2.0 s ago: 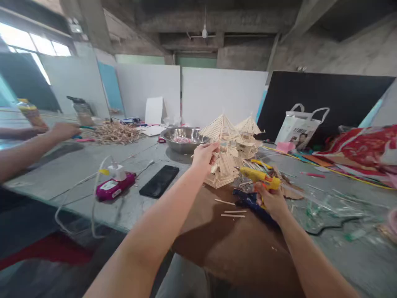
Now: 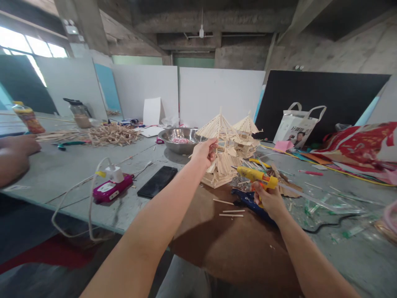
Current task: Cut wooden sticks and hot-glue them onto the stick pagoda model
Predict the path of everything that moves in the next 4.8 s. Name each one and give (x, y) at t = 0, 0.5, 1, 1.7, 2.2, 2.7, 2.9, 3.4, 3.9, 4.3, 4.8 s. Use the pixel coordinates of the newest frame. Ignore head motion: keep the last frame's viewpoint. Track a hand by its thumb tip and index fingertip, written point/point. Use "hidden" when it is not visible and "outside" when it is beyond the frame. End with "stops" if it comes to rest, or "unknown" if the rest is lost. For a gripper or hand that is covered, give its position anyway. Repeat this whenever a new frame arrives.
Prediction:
wooden stick pagoda model with open roof: (220, 154) (220, 154) (220, 154) (220, 154) (220, 153) (219, 153) (219, 153) (217, 151) (215, 152) stops
yellow hot glue gun: (261, 178) (261, 178) (261, 178) (261, 178) (262, 178) (271, 174) (272, 173) (274, 173) (274, 172) (278, 173) (281, 181)
left hand: (217, 138)/(216, 142) (214, 140)/(217, 142) (214, 139)/(217, 147) (215, 136)/(220, 146) (208, 146)/(213, 155) (215, 153)/(211, 149) (221, 150)/(214, 148) (217, 145)/(215, 149) (210, 147)/(213, 147) (208, 148)/(210, 145) (196, 147)/(199, 143)
right hand: (252, 182)/(253, 189) (253, 182)/(253, 189) (253, 183)/(252, 189) (253, 182)/(252, 188) (254, 182)/(253, 186) (271, 175)/(264, 175) (273, 174)/(264, 176) (275, 174)/(266, 175) (276, 173)/(267, 175) (281, 171)/(273, 174) (276, 175)/(275, 179)

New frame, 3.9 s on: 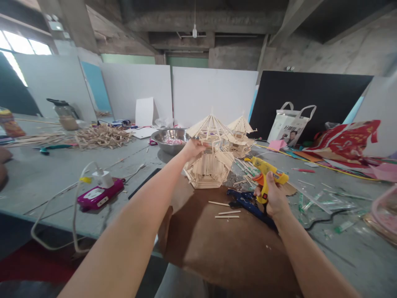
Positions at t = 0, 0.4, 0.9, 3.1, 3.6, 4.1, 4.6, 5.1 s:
yellow hot glue gun: (269, 173) (273, 173) (276, 181) (275, 181) (282, 190) stops
long wooden chopstick: hidden hidden hidden hidden hidden hidden (252, 158) (256, 192)
long wooden chopstick: hidden hidden hidden hidden hidden hidden (252, 159) (256, 193)
clear and green chopstick wrapper: hidden hidden hidden hidden hidden hidden (253, 160) (254, 192)
left hand: (205, 149)/(208, 148) (203, 150)/(204, 146) (190, 150)/(192, 145) (219, 204)/(219, 203) (220, 200)/(221, 202) (220, 200)/(220, 205) (224, 198)/(227, 197) (232, 203)/(239, 190)
right hand: (271, 174)/(262, 175) (276, 171)/(268, 174) (271, 175)/(270, 179) (276, 180)/(276, 177) (246, 171)/(247, 171) (241, 171)/(239, 171) (256, 165)/(255, 165) (271, 191)/(267, 192)

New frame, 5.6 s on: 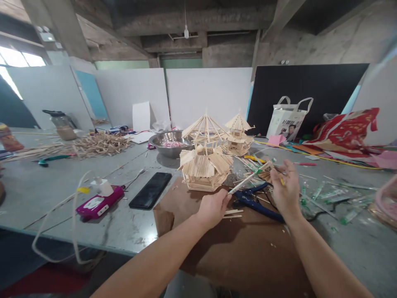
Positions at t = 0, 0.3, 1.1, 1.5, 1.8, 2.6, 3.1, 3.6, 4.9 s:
long wooden chopstick: (249, 178) (251, 187) (253, 182) (301, 180) (294, 176) (247, 191) (248, 184) (249, 181) (196, 140)
long wooden chopstick: (250, 179) (252, 188) (253, 183) (301, 182) (294, 178) (249, 193) (250, 185) (255, 186) (246, 185)
clear and green chopstick wrapper: (248, 180) (250, 188) (242, 188) (241, 192) (228, 186) (225, 197) stops
left hand: (230, 198)/(226, 202) (232, 201)/(227, 206) (231, 197)/(227, 204) (223, 196)/(219, 202) (216, 193)/(215, 198) (228, 202)/(232, 202) (230, 200)/(229, 204) (231, 199)/(231, 201) (194, 153)/(198, 149)
right hand: (272, 172)/(276, 161) (271, 172)/(259, 177) (256, 179)/(249, 181) (321, 173)/(313, 175) (317, 173)/(308, 174) (256, 179)/(251, 181) (254, 180)/(246, 180) (235, 196)/(231, 196) (238, 191)/(237, 198)

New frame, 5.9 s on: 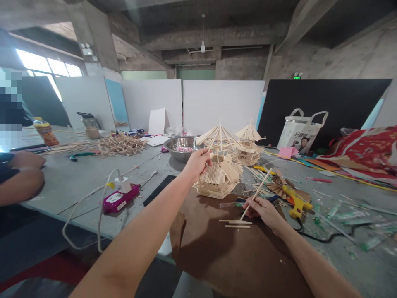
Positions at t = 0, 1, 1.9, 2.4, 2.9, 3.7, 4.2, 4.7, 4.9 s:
blue-handled cutter: (262, 212) (262, 212) (262, 212) (262, 212) (262, 212) (257, 208) (260, 206) (287, 177) (289, 182)
long wooden chopstick: (212, 143) (212, 143) (256, 178) (259, 186) (252, 184) (249, 182) (251, 180) (253, 178) (250, 175)
long wooden chopstick: (256, 194) (256, 194) (253, 190) (262, 180) hidden hidden hidden hidden hidden
left hand: (211, 153)/(214, 154) (210, 153)/(214, 152) (245, 192)/(250, 189) (243, 198)/(247, 194) (237, 196)/(241, 191) (237, 194)/(240, 190) (238, 194)/(243, 190) (236, 195)/(241, 188) (234, 194)/(239, 185)
right hand: (248, 200)/(247, 207) (248, 200)/(246, 207) (253, 194)/(252, 202) (268, 188)/(264, 186) (262, 207)/(264, 204) (259, 209)/(262, 205) (269, 218)/(267, 213) (285, 190)/(285, 187) (290, 195)/(284, 191)

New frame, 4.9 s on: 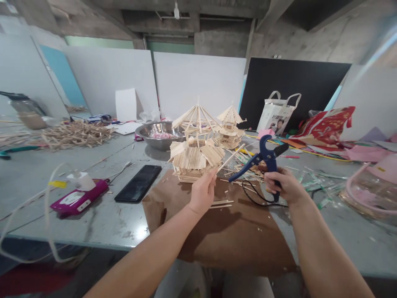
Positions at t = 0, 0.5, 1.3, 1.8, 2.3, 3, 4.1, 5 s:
blue-handled cutter: (265, 162) (248, 166) (244, 176) (235, 182) (234, 182) (229, 180) stops
long wooden chopstick: (230, 159) (226, 158) (230, 161) (235, 166) (234, 165) (229, 162) (233, 164) (232, 166)
left hand: (214, 179)/(219, 170) (219, 179)/(222, 173) (221, 181)/(225, 182) (224, 186)/(221, 190) (223, 184)/(224, 190) (220, 178)/(221, 184) (221, 180)/(222, 183) (222, 180)/(222, 187)
right hand: (266, 175)/(261, 171) (246, 180)/(233, 178) (249, 187)/(240, 170) (243, 193)/(233, 178) (243, 194)/(232, 182) (236, 194)/(232, 184) stops

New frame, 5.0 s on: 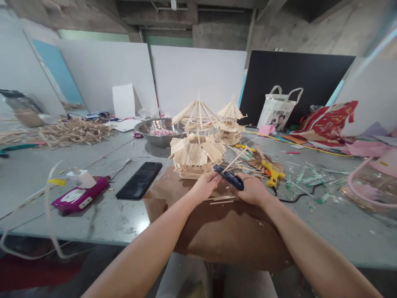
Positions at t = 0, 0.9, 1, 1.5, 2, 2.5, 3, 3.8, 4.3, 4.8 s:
long wooden chopstick: (233, 161) (235, 162) (234, 162) (234, 161) (234, 160) (234, 160) (236, 162) (238, 165) stops
left hand: (224, 176)/(223, 183) (224, 177)/(223, 186) (223, 175)/(222, 185) (223, 176)/(225, 182) (223, 176)/(222, 185) (222, 175)/(224, 180) (224, 178)/(223, 187) (227, 181)/(226, 189) (226, 183)/(225, 192) (221, 181)/(222, 184)

